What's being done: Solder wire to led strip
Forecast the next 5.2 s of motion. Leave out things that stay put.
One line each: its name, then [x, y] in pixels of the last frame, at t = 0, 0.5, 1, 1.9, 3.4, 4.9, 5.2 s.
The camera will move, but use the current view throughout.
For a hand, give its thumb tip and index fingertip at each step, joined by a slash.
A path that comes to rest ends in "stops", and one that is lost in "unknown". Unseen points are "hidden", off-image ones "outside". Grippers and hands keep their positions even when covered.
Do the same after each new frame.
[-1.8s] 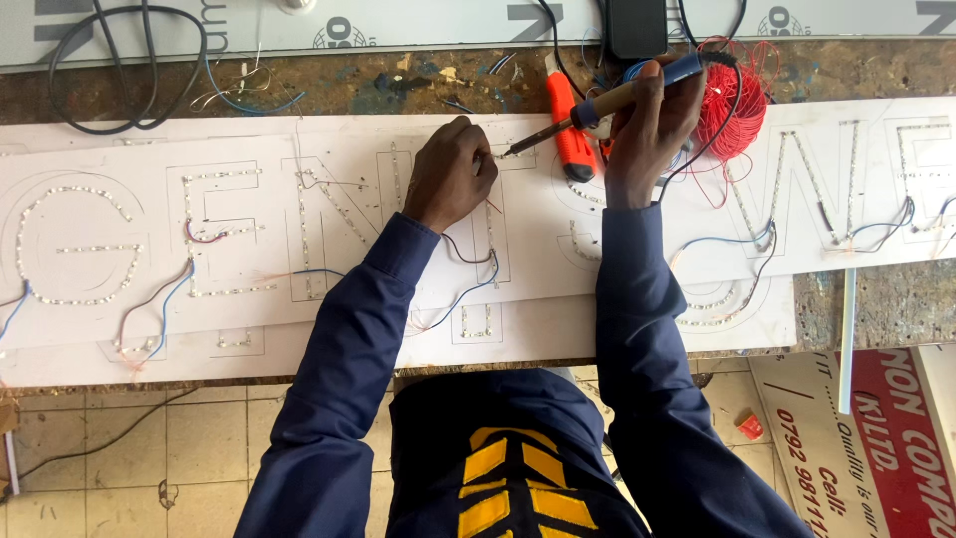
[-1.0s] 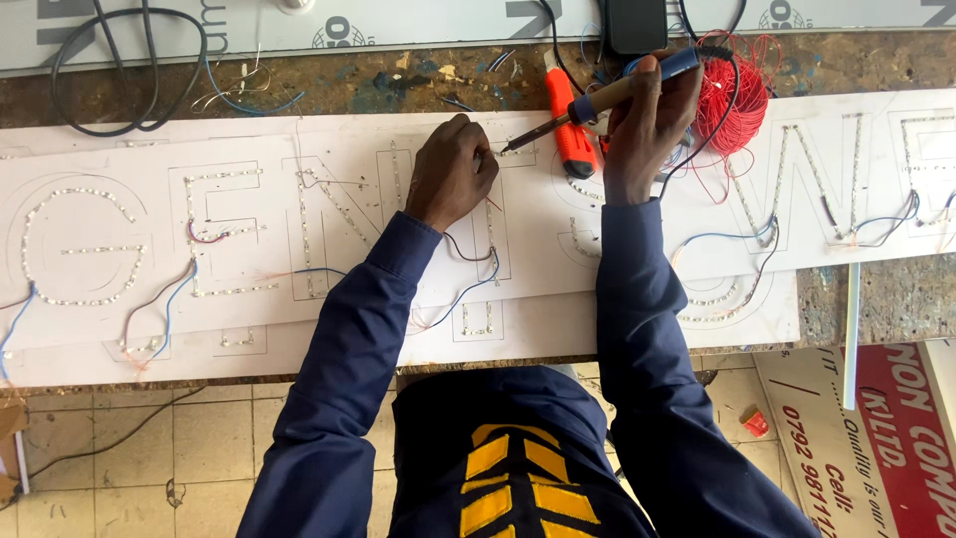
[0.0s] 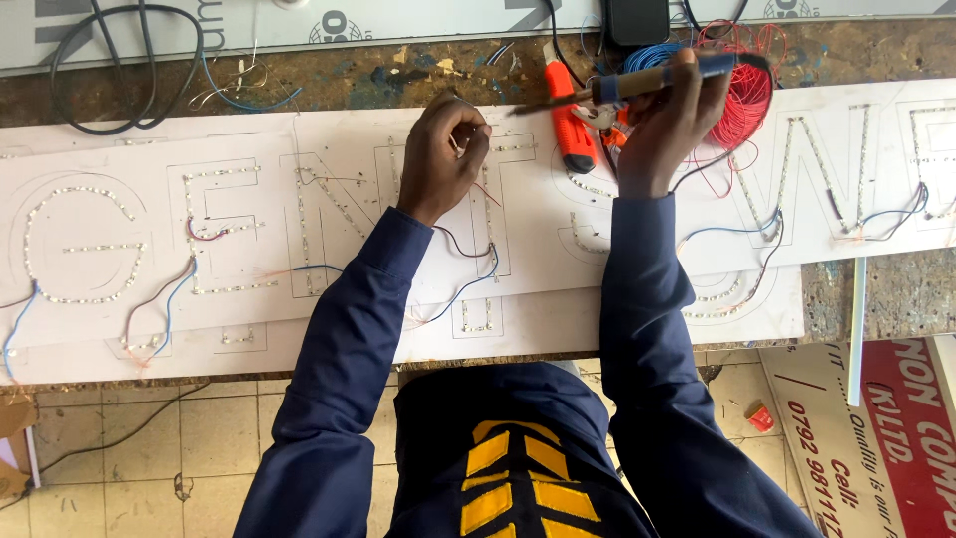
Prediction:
soldering iron with blue and tan handle: [624, 87] [521, 67] [535, 65] [632, 85] [619, 36] [630, 83] [611, 96]
short dark wire piece: hidden [498, 124] [489, 113] [473, 96] hidden hidden hidden
left hand: [482, 130]/[480, 138] [492, 125]/[494, 127] [479, 120]/[481, 124] [464, 109]/[465, 116] [423, 91]/[429, 95] [482, 145]/[481, 150] [481, 150]/[481, 151]
right hand: [687, 56]/[678, 67] [515, 121]/[518, 104] [535, 103]/[539, 100] [701, 54]/[685, 63] [654, 76]/[687, 63] [701, 53]/[695, 54] [670, 55]/[664, 65]

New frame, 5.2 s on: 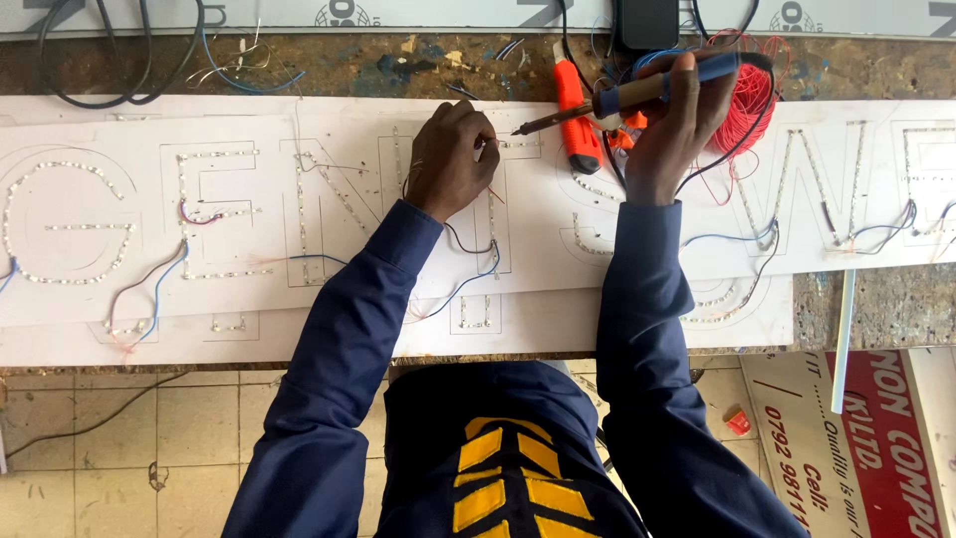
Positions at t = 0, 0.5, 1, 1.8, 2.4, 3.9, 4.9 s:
left hand: [488, 143]/[488, 144] [489, 145]/[486, 146] [488, 143]/[483, 148] [489, 144]/[484, 148] [486, 148]/[485, 146] [489, 147]/[488, 145] [431, 149]/[485, 145]
right hand: [688, 58]/[680, 67] [670, 63]/[663, 66] [669, 62]/[662, 68] [668, 63]/[660, 66] [670, 63]/[662, 68] [676, 60]/[667, 68] [702, 62]/[692, 66]

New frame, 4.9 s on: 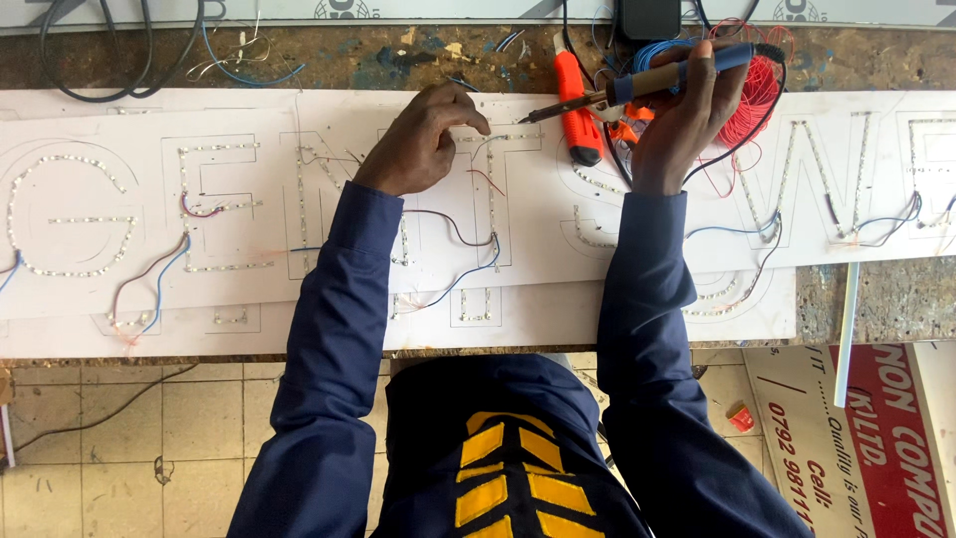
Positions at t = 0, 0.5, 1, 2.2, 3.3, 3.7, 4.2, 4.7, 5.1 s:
soldering iron with blue and tan handle: [639, 85] [653, 83] [653, 84] [653, 91] [618, 98] [623, 122] [603, 120] stops
left hand: [433, 141]/[487, 136] [489, 152]/[494, 152] [488, 145]/[488, 147] [496, 143]/[502, 148] [478, 135]/[491, 145] stops
right hand: [707, 49]/[697, 54] [720, 52]/[711, 57] [722, 51]/[711, 57] [712, 44]/[702, 58] [673, 48]/[657, 67] [676, 78]/[669, 93] [651, 81]/[651, 95] stops

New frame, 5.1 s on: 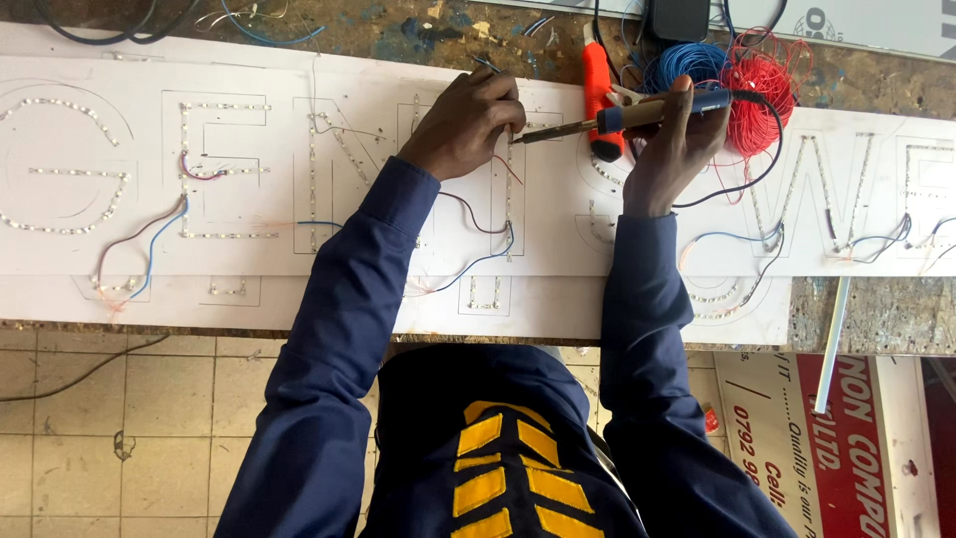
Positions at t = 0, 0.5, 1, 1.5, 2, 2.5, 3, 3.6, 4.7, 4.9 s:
soldering iron with blue and tan handle: [629, 117] [631, 117] [630, 117] [629, 115] [635, 115] [647, 116] stops
right hand: [686, 82]/[677, 96] [686, 84]/[680, 97] [686, 83]/[679, 95] [684, 84]/[678, 97] [693, 83]/[686, 92] [714, 88]/[700, 96] stops

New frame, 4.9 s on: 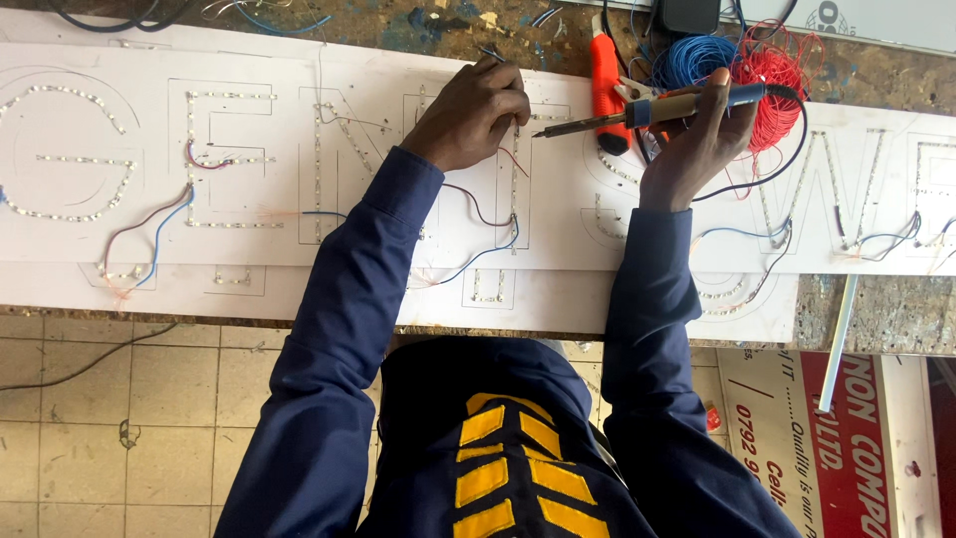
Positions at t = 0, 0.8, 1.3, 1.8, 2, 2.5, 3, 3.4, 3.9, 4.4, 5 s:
soldering iron with blue and tan handle: [657, 109] [660, 108] [664, 102] [670, 100] [676, 95] [681, 92] [693, 94] [693, 98] [686, 100] [666, 103] [658, 102]
short red wire piece: [514, 158] [514, 158] [514, 158] [514, 158] [514, 158] [514, 158] [521, 166] [516, 92] [532, 111] stops
left hand: [508, 110]/[517, 126] [509, 113]/[510, 112] [493, 91]/[511, 82] [512, 95]/[517, 72] [478, 69]/[494, 51] [512, 123]/[513, 122] [517, 168]/[516, 177] [499, 82]/[509, 87] [521, 115]/[530, 97] [518, 120]/[527, 104] [518, 118]/[536, 92]
right hand: [725, 79]/[712, 85] [726, 79]/[716, 83] [730, 79]/[714, 93] [732, 79]/[710, 101] [738, 82]/[715, 98] [736, 90]/[734, 70] [754, 87]/[720, 97] [760, 84]/[728, 102] [754, 84]/[732, 94] [731, 77]/[720, 90] [722, 77]/[714, 89]

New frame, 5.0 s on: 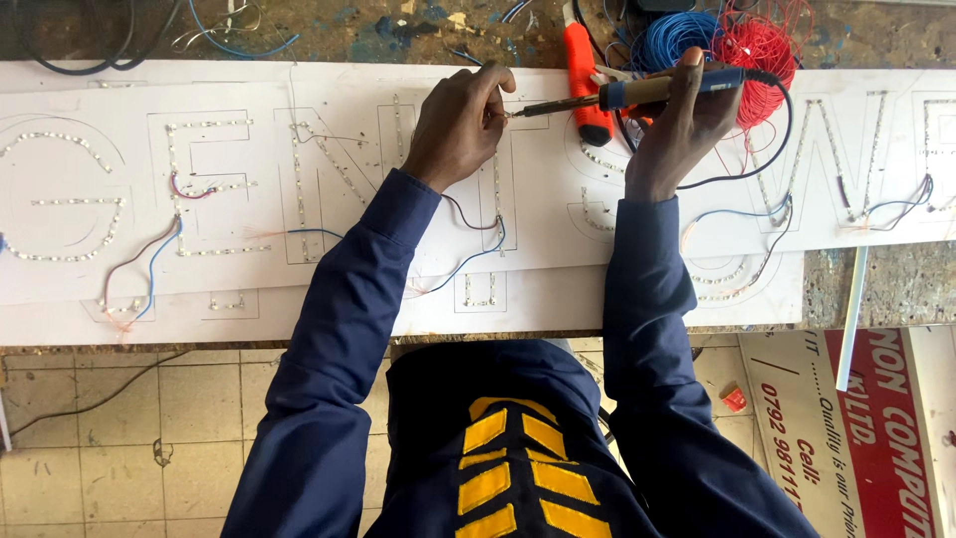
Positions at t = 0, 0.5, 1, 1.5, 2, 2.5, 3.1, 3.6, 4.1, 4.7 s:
soldering iron with blue and tan handle: [632, 93] [633, 92] [630, 93] [631, 93] [633, 93] [638, 93] [661, 91] [659, 90] [659, 92] [647, 91]
left hand: [495, 120]/[509, 93] [492, 118]/[514, 90] [492, 117]/[515, 91] [493, 120]/[513, 90] [492, 118]/[515, 89] [492, 120]/[514, 90] [498, 124]/[518, 68] [499, 122]/[520, 68] [497, 123]/[522, 62] [499, 120]/[519, 51]
right hand: [694, 62]/[689, 73] [694, 60]/[688, 70] [692, 60]/[689, 68] [692, 57]/[684, 72] [694, 57]/[689, 73] [702, 61]/[689, 73] [731, 62]/[718, 77] [728, 62]/[715, 75] [730, 58]/[716, 72] [710, 53]/[703, 66]

